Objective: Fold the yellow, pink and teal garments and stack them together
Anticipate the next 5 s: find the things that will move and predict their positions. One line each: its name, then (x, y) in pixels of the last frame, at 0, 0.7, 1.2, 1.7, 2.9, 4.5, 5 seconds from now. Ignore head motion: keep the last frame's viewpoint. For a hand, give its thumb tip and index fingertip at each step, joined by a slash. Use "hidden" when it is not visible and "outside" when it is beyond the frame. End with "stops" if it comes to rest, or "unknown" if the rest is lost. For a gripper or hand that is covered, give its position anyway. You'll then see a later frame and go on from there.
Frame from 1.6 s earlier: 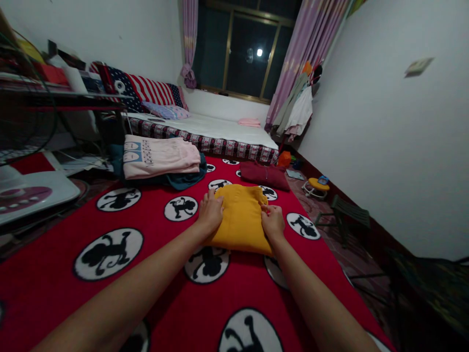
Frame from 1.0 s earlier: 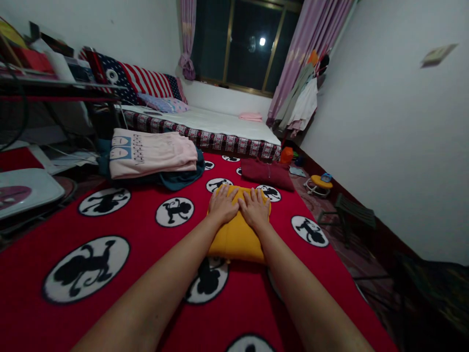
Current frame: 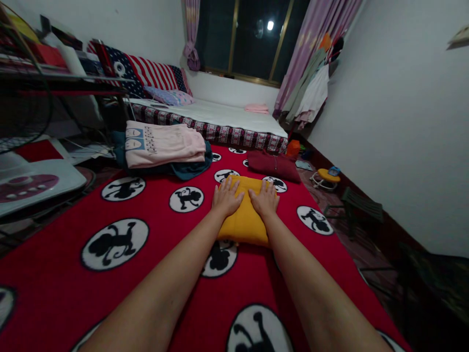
yellow buttoned top: (244, 213) (244, 213) (245, 211) (244, 215) (240, 220) (240, 222) (241, 216)
right hand: (252, 189)/(266, 181) (252, 192)/(263, 183) (243, 251)/(248, 221) (242, 194)/(248, 188) (245, 195)/(248, 191) (246, 196)/(249, 189) (248, 196)/(248, 193)

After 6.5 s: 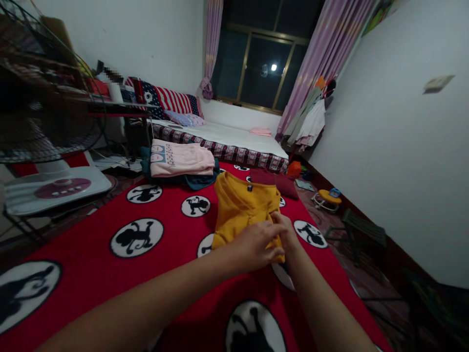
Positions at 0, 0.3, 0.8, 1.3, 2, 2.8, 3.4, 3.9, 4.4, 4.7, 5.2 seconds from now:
yellow buttoned top: (246, 213) (253, 227) (252, 229) (248, 230) (249, 233) (249, 235) (255, 231) (257, 233) stops
left hand: (282, 248)/(289, 232) (253, 242)/(258, 235) (243, 246)/(249, 240) (231, 198)/(221, 186) (234, 208)/(230, 195) (230, 229)/(228, 222) (254, 222)/(257, 217) (256, 222)/(259, 218) (256, 223)/(258, 218) (255, 223)/(259, 218) (255, 224)/(257, 212)

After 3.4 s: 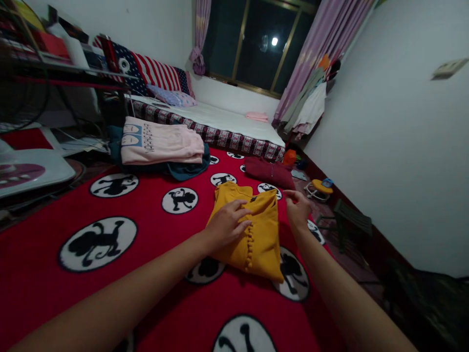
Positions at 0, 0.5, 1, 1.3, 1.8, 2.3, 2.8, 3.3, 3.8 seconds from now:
left hand: (248, 221)/(253, 215) (250, 220)/(254, 214) (250, 221)/(253, 214) (250, 221)/(254, 215) (249, 222)/(252, 208) (250, 223)/(252, 208) (251, 223)/(248, 208) (251, 223)/(249, 208) (222, 274)/(230, 249)
right hand: (286, 195)/(282, 192) (273, 199)/(270, 190) (263, 207)/(258, 188) (263, 208)/(255, 196) (274, 203)/(276, 207) (248, 194)/(250, 193) (270, 193)/(265, 191) (263, 232)/(259, 217) (274, 237)/(277, 224)

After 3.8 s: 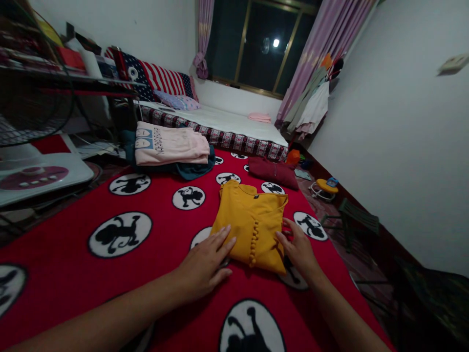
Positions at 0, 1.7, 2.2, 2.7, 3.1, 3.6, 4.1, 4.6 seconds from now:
yellow buttoned top: (251, 225) (292, 224) (288, 156) (278, 162) (271, 166) stops
left hand: (229, 263)/(235, 241) (238, 213)/(244, 213) (238, 221)/(247, 216) stops
right hand: (277, 231)/(279, 220) (299, 209)/(295, 211) (282, 150)/(288, 148) unknown

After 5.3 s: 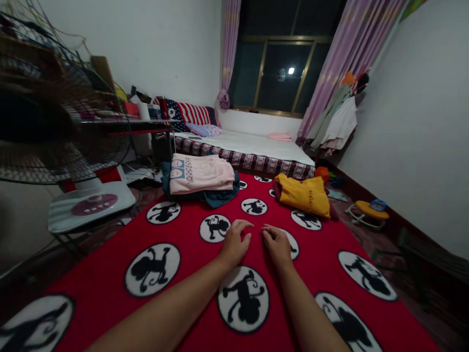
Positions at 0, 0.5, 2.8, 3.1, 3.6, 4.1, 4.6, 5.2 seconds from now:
pale pink printed sweatshirt: (202, 173) (203, 173) (254, 289) (257, 293) (259, 289) (250, 291) (239, 293) (253, 284)
left hand: (246, 233)/(253, 226) (197, 168)/(191, 167) (194, 236)/(191, 226) (211, 259)/(218, 237) (245, 347)/(263, 345) (210, 238)/(208, 215) (196, 288)/(212, 251) (188, 271)/(202, 256)
right hand: (264, 231)/(260, 229) (263, 230)/(258, 230) (371, 315)/(370, 301) (328, 263)/(329, 247) (270, 264)/(269, 258) outside (255, 251)/(259, 223) (306, 253)/(301, 252)

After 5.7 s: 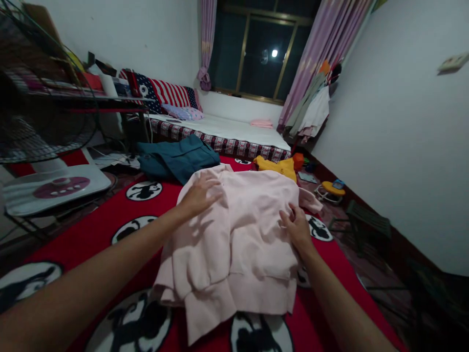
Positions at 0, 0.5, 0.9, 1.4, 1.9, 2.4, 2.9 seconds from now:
left hand: (219, 193)/(219, 184) (226, 223)/(231, 215) (223, 225)/(230, 217) (223, 225)/(228, 219) (224, 225)/(228, 216) (208, 252)/(220, 259) unknown
right hand: (281, 209)/(285, 202) (271, 225)/(269, 221) (269, 225)/(267, 221) (269, 228)/(268, 224) (271, 225)/(272, 219) (270, 297)/(260, 267) (288, 254)/(289, 239)

